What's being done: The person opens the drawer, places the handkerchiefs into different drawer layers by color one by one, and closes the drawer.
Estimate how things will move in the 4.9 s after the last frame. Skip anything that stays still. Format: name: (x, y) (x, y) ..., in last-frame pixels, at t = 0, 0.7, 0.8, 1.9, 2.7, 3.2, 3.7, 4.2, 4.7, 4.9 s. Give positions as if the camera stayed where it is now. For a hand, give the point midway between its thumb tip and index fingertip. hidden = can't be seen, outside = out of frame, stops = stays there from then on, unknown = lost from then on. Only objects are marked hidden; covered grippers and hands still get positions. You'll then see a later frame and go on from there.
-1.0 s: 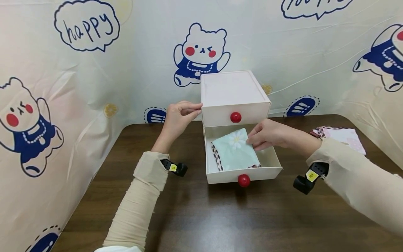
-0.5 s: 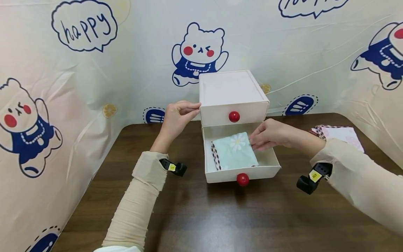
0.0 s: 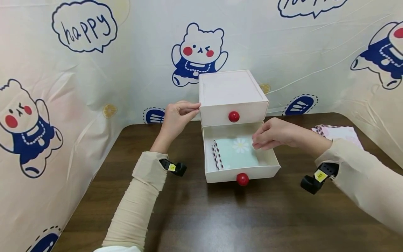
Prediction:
right hand: (248, 140) (265, 138) (267, 139) (284, 164) (272, 184) (262, 192) (246, 196) (238, 190) (235, 184) (234, 181)

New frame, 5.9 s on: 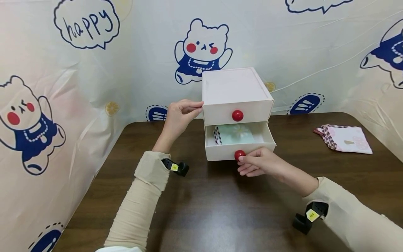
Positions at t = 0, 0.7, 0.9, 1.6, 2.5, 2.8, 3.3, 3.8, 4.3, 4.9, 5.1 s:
white drawer with red knob: (240, 152) (238, 142) (238, 140) (237, 134) stops
right hand: (233, 163) (231, 152) (231, 149) (230, 142) (230, 140) (230, 140) (232, 142) (234, 148) (235, 152) (231, 152) (231, 151)

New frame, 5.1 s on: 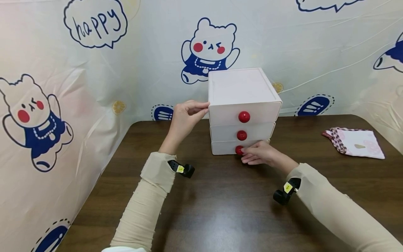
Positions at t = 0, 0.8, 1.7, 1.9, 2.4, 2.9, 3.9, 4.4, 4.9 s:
white drawer with red knob: (240, 148) (240, 148) (241, 153) (241, 154) (243, 158) (243, 161) (244, 167) (246, 173) (247, 178)
right hand: (237, 153) (235, 153) (237, 159) (238, 161) (239, 165) (239, 169) (241, 175) (242, 181) (243, 187)

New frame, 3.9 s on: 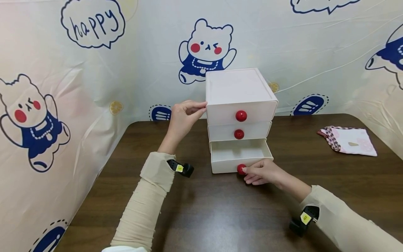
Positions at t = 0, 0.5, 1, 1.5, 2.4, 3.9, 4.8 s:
white drawer with red knob: (242, 165) (243, 171) (245, 176) (246, 183) (247, 191) stops
right hand: (238, 173) (240, 180) (241, 185) (243, 192) (244, 200) (271, 197) (301, 169)

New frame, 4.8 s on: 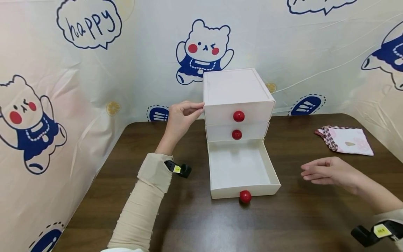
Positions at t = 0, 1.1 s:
right hand: (299, 169) (329, 145)

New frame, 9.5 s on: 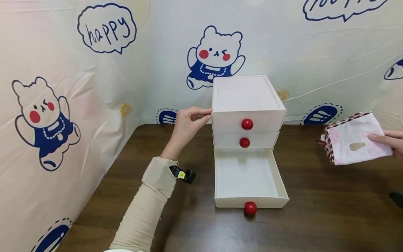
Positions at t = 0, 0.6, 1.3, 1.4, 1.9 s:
pink handkerchief with checkered trim: hidden (342, 140) (329, 145) (328, 146) (321, 149)

